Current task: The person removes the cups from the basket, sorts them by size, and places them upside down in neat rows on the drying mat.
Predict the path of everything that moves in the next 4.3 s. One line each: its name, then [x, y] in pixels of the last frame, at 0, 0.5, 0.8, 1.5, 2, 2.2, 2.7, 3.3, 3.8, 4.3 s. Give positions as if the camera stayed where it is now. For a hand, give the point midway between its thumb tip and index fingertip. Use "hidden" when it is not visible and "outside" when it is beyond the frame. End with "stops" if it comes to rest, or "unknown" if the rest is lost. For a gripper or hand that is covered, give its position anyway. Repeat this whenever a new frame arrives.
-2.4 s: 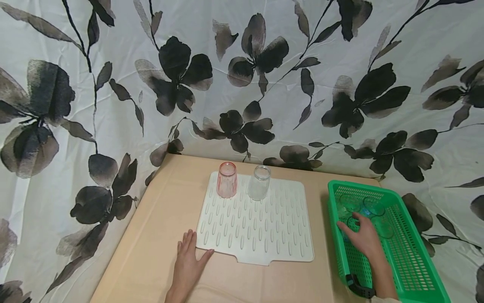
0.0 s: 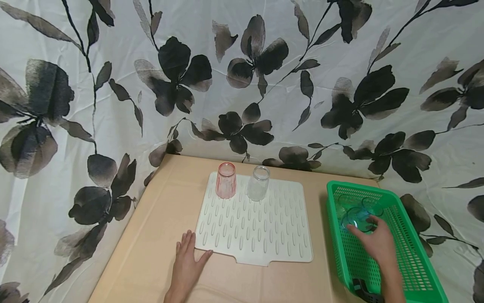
small blue glass: [355, 221] [354, 212] [344, 211] [312, 212] [291, 218] [286, 220] [279, 221] [275, 224] [267, 229] [262, 239]
right hand: [361, 222] [361, 214] [349, 213] [314, 214] [292, 220] [286, 221] [279, 222] [273, 225] [265, 231] [259, 241]

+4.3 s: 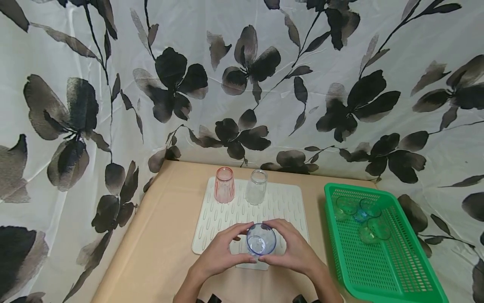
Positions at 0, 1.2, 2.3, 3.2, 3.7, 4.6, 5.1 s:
small blue glass: [261, 240] [257, 245] [260, 244] [257, 244] [251, 239] [244, 229] [234, 217]
left hand: [255, 243] [255, 248] [247, 248] [243, 251] [221, 256] [198, 246] [198, 247]
right hand: [258, 242] [253, 256] [268, 247] [260, 241] [253, 236] [239, 228] [229, 217]

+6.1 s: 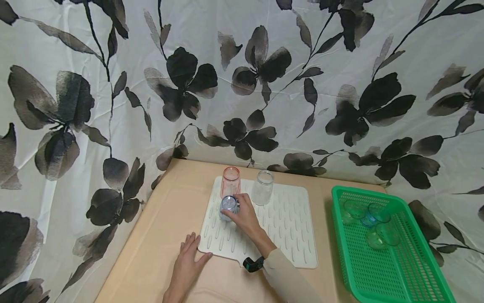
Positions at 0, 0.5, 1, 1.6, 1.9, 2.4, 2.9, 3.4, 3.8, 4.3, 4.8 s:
right hand: [225, 205] [225, 204] [230, 203] [242, 198] [253, 195] [275, 198] [305, 199] [325, 208] [338, 213] [365, 225] [385, 232]

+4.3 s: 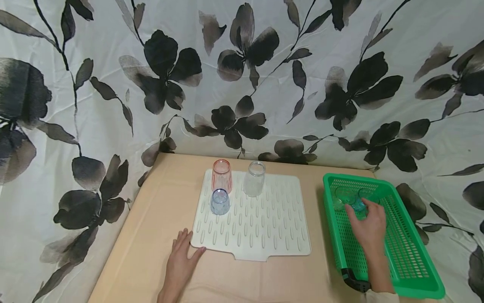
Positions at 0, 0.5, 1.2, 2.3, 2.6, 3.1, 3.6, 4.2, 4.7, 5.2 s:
small yellow-green glass: [377, 214] [377, 214] [377, 214] [372, 222] [375, 218] [375, 208] [359, 207] [326, 212] [305, 219] [291, 225]
right hand: [356, 204] [375, 209] [381, 213] [376, 220] [378, 217] [377, 208] [358, 205] [322, 212] [298, 218] [283, 225]

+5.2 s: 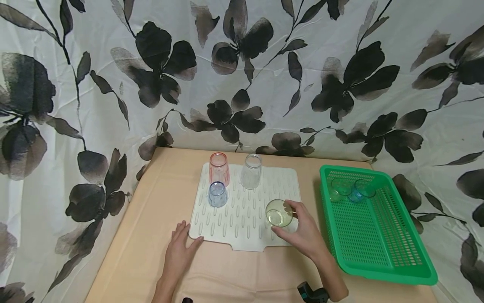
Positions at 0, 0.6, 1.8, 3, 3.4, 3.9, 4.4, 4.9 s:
small yellow-green glass: [279, 214] [270, 219] [255, 239] [252, 238] [248, 236] [252, 239] [255, 238] [259, 234]
left hand: [194, 232] [213, 228] [253, 241] [251, 241] [244, 240] [240, 244] [236, 245] [218, 237]
right hand: [278, 216] [268, 221] [252, 243] [244, 245] [251, 244] [259, 241] [260, 237] [261, 232]

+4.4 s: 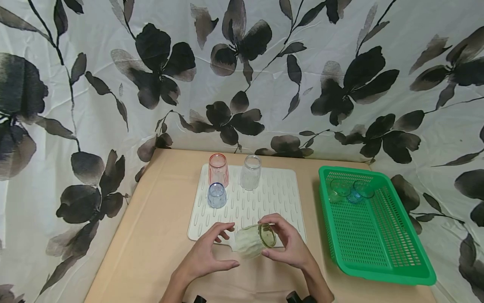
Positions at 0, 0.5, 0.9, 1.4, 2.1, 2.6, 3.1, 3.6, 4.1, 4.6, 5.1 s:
small yellow-green glass: [254, 239] [259, 235] [259, 229] [258, 219] [255, 206] [252, 196] stops
left hand: [236, 246] [217, 238] [204, 237] [198, 234] [193, 234] [194, 234] unknown
right hand: [260, 238] [261, 233] [259, 226] [256, 217] [253, 203] [251, 192] [249, 192] [249, 191] [250, 190] [259, 184] [277, 176]

